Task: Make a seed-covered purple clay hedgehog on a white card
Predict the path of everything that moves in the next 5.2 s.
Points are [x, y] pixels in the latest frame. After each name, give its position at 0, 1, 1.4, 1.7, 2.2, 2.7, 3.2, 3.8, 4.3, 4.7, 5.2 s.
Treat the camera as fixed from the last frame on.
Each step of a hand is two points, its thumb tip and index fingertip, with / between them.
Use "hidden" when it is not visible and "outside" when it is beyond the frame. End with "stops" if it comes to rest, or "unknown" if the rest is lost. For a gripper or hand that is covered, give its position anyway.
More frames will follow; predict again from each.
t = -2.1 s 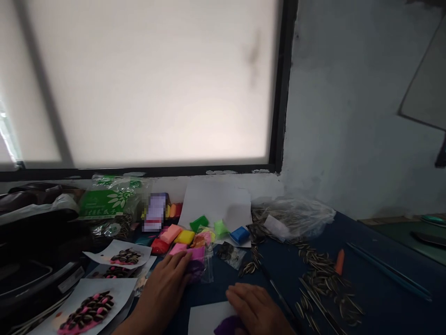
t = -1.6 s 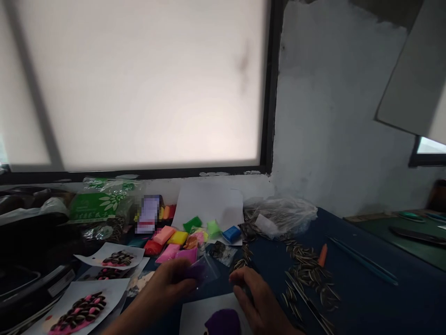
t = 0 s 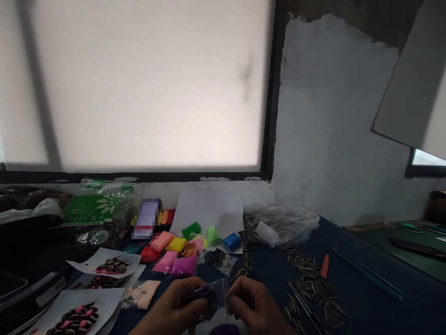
clear bag of dark purple clay: [208, 300] [213, 305] [215, 307] [215, 308] [209, 309] [208, 312] [211, 310] [209, 305] [209, 307] [194, 295] hidden
small piece of purple clay: hidden hidden hidden hidden hidden hidden hidden hidden [226, 309] [226, 294] [228, 299]
left hand: [216, 303]/[213, 307] [218, 303]/[215, 305] [220, 303]/[215, 315] [220, 297]/[211, 318] [220, 309]/[211, 308] [212, 326]/[211, 322] [224, 322]/[213, 318] [221, 297]/[215, 313] [220, 305]/[214, 309] [199, 292]/[200, 295] [224, 300]/[226, 305]
right hand: [227, 304]/[230, 309] [220, 302]/[216, 305] [220, 304]/[217, 304] [219, 314]/[216, 314] [231, 325]/[216, 316] [227, 334]/[216, 320] [228, 329]/[215, 328] [228, 309]/[221, 310] [229, 312]/[223, 316] [228, 294]/[221, 294] [225, 304]/[227, 294]

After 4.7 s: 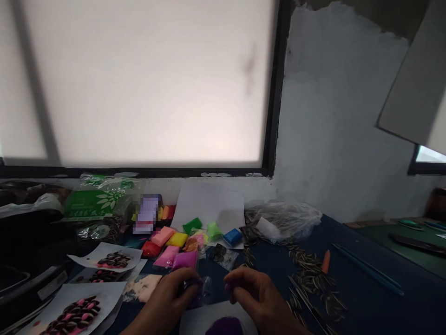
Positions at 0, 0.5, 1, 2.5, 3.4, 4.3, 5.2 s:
small piece of purple clay: [229, 288] [230, 294] [223, 309] [240, 320] hidden hidden hidden
left hand: [201, 286]/[202, 289] [226, 294]/[228, 299] [231, 306]/[222, 321] [225, 330]/outside [196, 312]/[219, 304] outside/[225, 307] outside/[224, 310]
right hand: [230, 289]/[223, 288] [228, 299]/[229, 288] [227, 315]/[220, 312] [246, 320]/[241, 326] [252, 323]/[234, 320] [247, 333]/[235, 326] outside/[228, 305]

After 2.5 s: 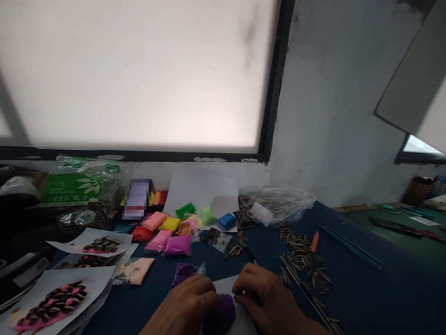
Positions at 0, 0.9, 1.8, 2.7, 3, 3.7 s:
left hand: [218, 306]/[220, 311] [191, 290]/[213, 282] outside/[219, 285] outside/[217, 288] outside/[218, 288] outside/[217, 287]
right hand: [239, 295]/[234, 301] [244, 298]/[227, 296] [239, 307]/[229, 301] [233, 315]/[222, 282] [231, 317]/[221, 281] [233, 319]/[223, 287]

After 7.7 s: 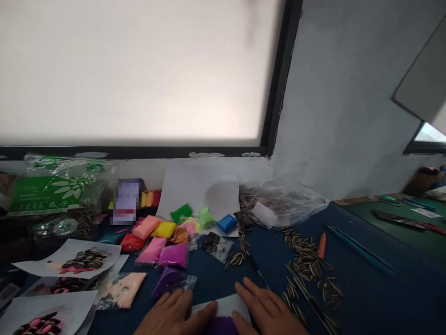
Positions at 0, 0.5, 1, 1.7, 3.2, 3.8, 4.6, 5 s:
right hand: [238, 315]/[226, 283] [228, 310]/[223, 279] [223, 328]/[207, 312] [209, 327]/[204, 306] [213, 314]/[201, 321] [226, 301]/[223, 311] [234, 305]/[228, 315] [236, 313]/[224, 317]

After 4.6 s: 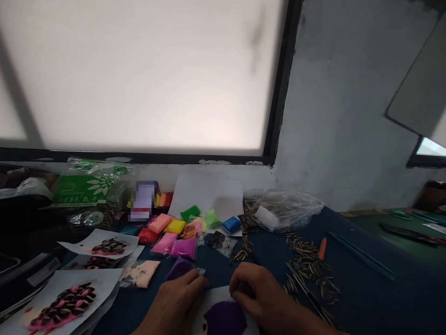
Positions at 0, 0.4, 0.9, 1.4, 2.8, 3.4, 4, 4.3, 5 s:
right hand: [238, 293]/[232, 301] [239, 302]/[228, 304] [234, 299]/[226, 307] [235, 298]/[227, 306] [234, 305]/[228, 312] [232, 334]/[232, 310] outside/[234, 309] outside/[231, 311] [234, 333]/[227, 311]

